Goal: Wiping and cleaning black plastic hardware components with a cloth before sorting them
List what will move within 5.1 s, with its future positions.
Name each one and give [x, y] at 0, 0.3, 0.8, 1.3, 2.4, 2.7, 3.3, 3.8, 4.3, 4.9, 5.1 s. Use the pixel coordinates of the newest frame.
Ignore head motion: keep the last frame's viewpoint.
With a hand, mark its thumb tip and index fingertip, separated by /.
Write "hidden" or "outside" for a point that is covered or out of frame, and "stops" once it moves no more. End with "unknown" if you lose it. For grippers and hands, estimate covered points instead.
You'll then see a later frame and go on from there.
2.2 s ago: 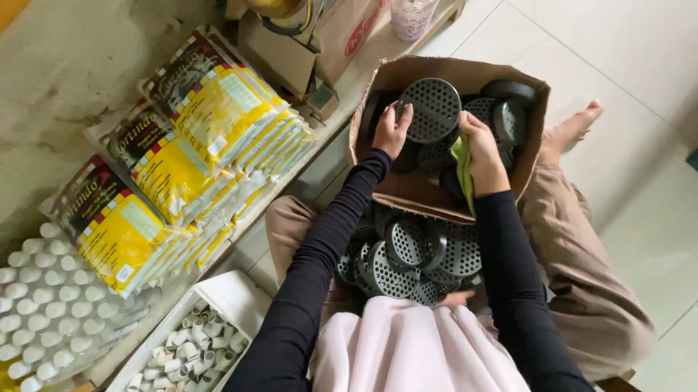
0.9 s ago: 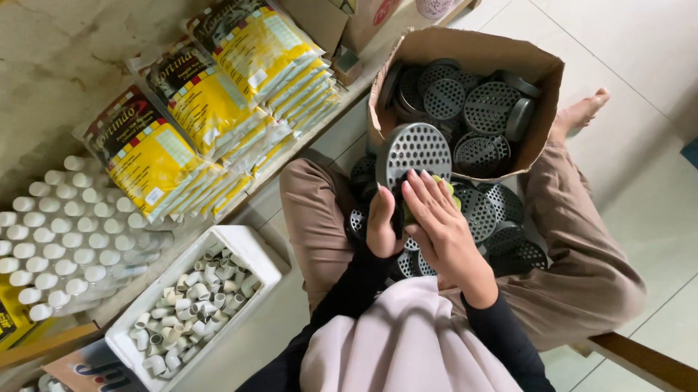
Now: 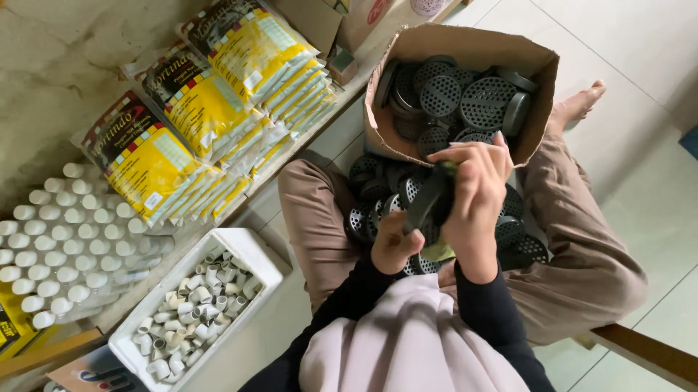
green and black cloth: [442, 212] [423, 217] [475, 183] [450, 228] [434, 234] [420, 236] [427, 234] [446, 194] [450, 210] [447, 205] [432, 187]
large black perforated drain cover: [429, 198] [420, 201] [448, 205] [429, 215] [418, 171] [408, 179] [402, 188] [412, 189] [433, 200] [409, 187] [399, 190]
left hand: [423, 234]/[405, 248] [419, 222]/[418, 240] [437, 245]/[441, 229] [435, 247]/[444, 198] [446, 205]/[424, 136] [413, 201]/[385, 136] [348, 177]/[397, 127] [366, 177]/[408, 135] [382, 189]/[446, 147] [371, 182]/[409, 133] [352, 190]/[382, 138]
right hand: [475, 173]/[432, 165] [433, 202]/[397, 197] [490, 168]/[453, 167] [479, 194]/[454, 199] [456, 211]/[446, 208] [435, 230]/[435, 213] [433, 216]/[413, 217] [413, 210]/[399, 180] [412, 200]/[423, 185] [383, 215]/[380, 215] [422, 190]/[417, 187]

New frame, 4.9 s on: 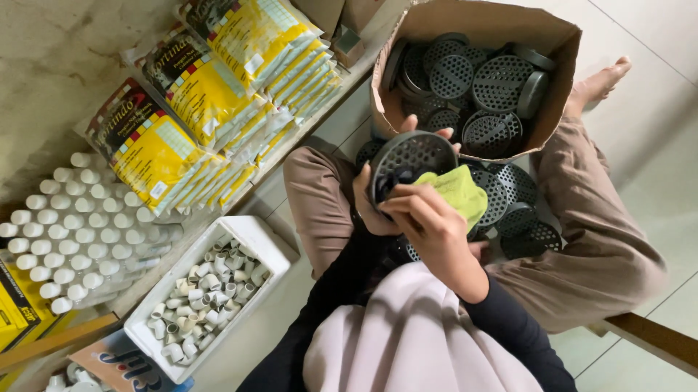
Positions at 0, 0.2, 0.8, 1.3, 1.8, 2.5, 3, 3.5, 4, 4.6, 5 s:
green and black cloth: [452, 194] [436, 174] [436, 170] [434, 186] [421, 194] [473, 184] [447, 193] [407, 206] [433, 212] [411, 168] [410, 147]
large black perforated drain cover: [412, 174] [402, 178] [411, 188] [405, 190] [398, 182] [418, 188] [417, 190] [388, 167] [432, 180] [414, 149] [439, 155]
left hand: [372, 170]/[413, 117] [354, 178]/[384, 123] [366, 198]/[402, 136] [363, 204]/[398, 138] [357, 188]/[388, 128] [373, 181]/[419, 137] [371, 175]/[427, 135] [335, 144]/[392, 107] [392, 177]/[395, 173] [404, 175]/[423, 172] [380, 165]/[414, 152]
right hand: [385, 204]/[382, 205] [426, 178]/[420, 175] [426, 166]/[423, 170] [428, 170]/[421, 173] [422, 179]/[415, 176] [416, 169]/[409, 172] [431, 168]/[426, 169] [412, 215]/[389, 203] [481, 212]/[472, 184] [403, 204]/[405, 166] [384, 202]/[385, 161]

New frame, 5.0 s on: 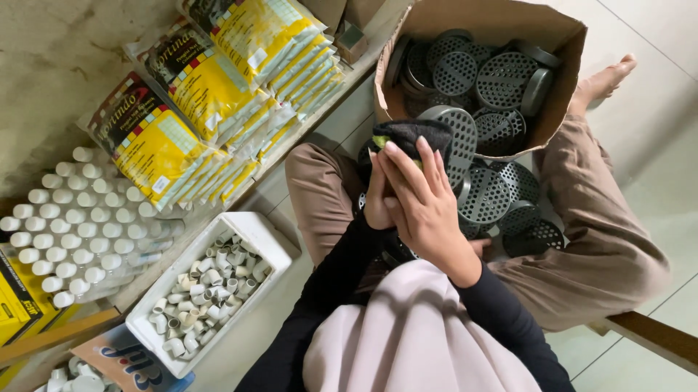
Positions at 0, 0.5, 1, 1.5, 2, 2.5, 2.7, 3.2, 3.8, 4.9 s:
green and black cloth: [412, 139] [451, 194] [450, 201] [463, 226] [478, 248] [480, 240] [493, 253] [527, 215] [513, 241] [464, 156]
large black perforated drain cover: [442, 147] [439, 173] [463, 130] [464, 138] [477, 196] [489, 186] stops
black perforated drain cover: [448, 120] [448, 120] [448, 120] [448, 120] [448, 120] [448, 120] [448, 120] [441, 124] [453, 116] [469, 173]
left hand: [383, 157]/[416, 144] [406, 190]/[405, 220] [440, 186]/[448, 185] [412, 163]/[411, 129] [453, 192]/[453, 170] [458, 187]/[453, 164] [449, 159]/[445, 144] [447, 129]/[442, 112] [452, 120]/[452, 116] [448, 203]/[455, 186]
right hand: [386, 194]/[387, 152] [501, 130]/[464, 121] [485, 175]/[485, 150] [527, 201]/[501, 203] [499, 216]/[505, 204] [511, 204]/[510, 200] [522, 229]/[517, 232] [579, 198]/[560, 213] [536, 253]/[537, 239] [470, 197]/[452, 173]

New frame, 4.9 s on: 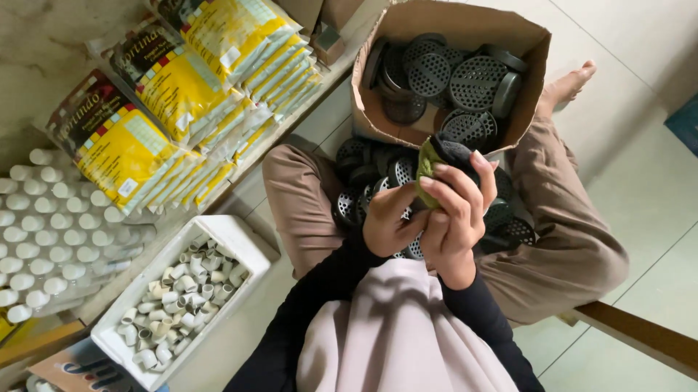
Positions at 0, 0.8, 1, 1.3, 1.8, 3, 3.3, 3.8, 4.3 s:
green and black cloth: [442, 163] [471, 168] [465, 176] [483, 164] [446, 191] [418, 177] [438, 152] [425, 176] [465, 191]
black perforated drain cover: [447, 180] [471, 198] [439, 196] [453, 184] [426, 130] [414, 158] [419, 177] [419, 152] [474, 131]
left hand: [428, 209]/[434, 193] [436, 228]/[446, 209] [438, 226]/[439, 180] [441, 203]/[438, 180] [418, 156]/[415, 145] [383, 176]/[401, 194] [395, 176]/[422, 201] [375, 175]/[422, 161] [444, 223]/[473, 163]
right hand: [450, 203]/[431, 180] [494, 187]/[487, 164] [479, 195]/[490, 160] [498, 192]/[513, 155] [460, 202]/[464, 179] [403, 206]/[390, 177] [436, 184]/[427, 151] [414, 196]/[408, 184] [502, 178]/[517, 149]

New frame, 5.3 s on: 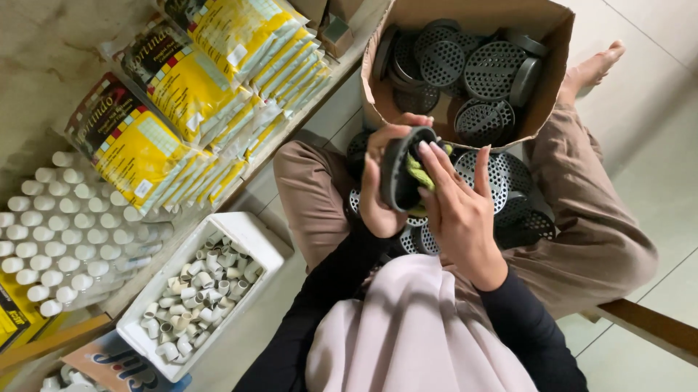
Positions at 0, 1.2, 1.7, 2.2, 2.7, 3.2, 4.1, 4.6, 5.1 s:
green and black cloth: [423, 169] [408, 196] [413, 187] [449, 190] [417, 189] [429, 178] [436, 261] [436, 255] [471, 241]
black perforated drain cover: [408, 169] [398, 170] [396, 171] [413, 183] [405, 191] [407, 189] [425, 198] [433, 183] [432, 174]
left hand: [360, 161]/[403, 131] [362, 158]/[412, 131] [363, 159]/[403, 126] [404, 214]/[432, 158] [386, 198]/[397, 170] [371, 204]/[425, 165] [419, 189]/[443, 173] [431, 184]/[445, 169] [445, 126]/[454, 118]
right hand: [420, 190]/[422, 150] [402, 222]/[390, 208] [411, 209]/[406, 194] [483, 157]/[451, 153] [435, 194]/[422, 171] [460, 157]/[443, 148] [447, 237]/[436, 214] [452, 225]/[452, 213] [490, 244]/[499, 222]

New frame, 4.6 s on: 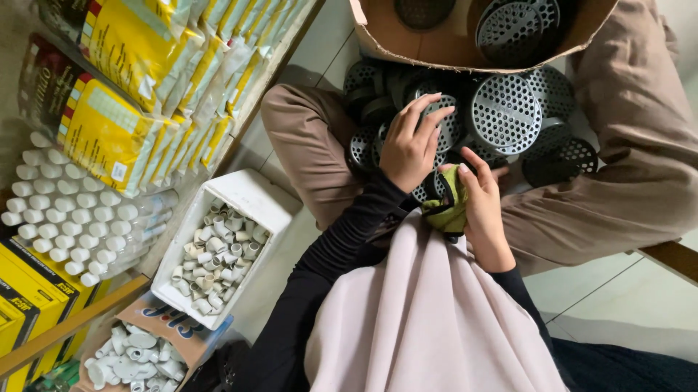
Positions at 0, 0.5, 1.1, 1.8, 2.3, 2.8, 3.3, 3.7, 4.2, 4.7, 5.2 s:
green and black cloth: [445, 203] [484, 187] [491, 174] [567, 179] [450, 136] [501, 140] [501, 151] [483, 125] [528, 129] [551, 107] [402, 162]
black perforated drain cover: [517, 28] [517, 28] [517, 32] [494, 53] [469, 161] [461, 182] [455, 198] [464, 171] [473, 156] [489, 137] [413, 139]
left hand: [435, 126]/[451, 107] [452, 46]/[464, 33] [490, 37]/[504, 12] [474, 49]/[488, 18] [441, 171]/[459, 152] [444, 186]/[462, 170] [445, 192]/[462, 186] [434, 187]/[445, 158] [446, 151]/[451, 132] [435, 182]/[431, 97] [351, 133]/[399, 56]
right hand: [463, 169]/[464, 152] [507, 189]/[519, 162] [513, 173]/[519, 155] [623, 172]/[640, 150] [479, 174]/[457, 151] [512, 157]/[512, 133] [513, 169]/[512, 135] [498, 137]/[494, 116] [535, 131]/[540, 110] [539, 113]/[563, 104] [411, 195]/[381, 185]

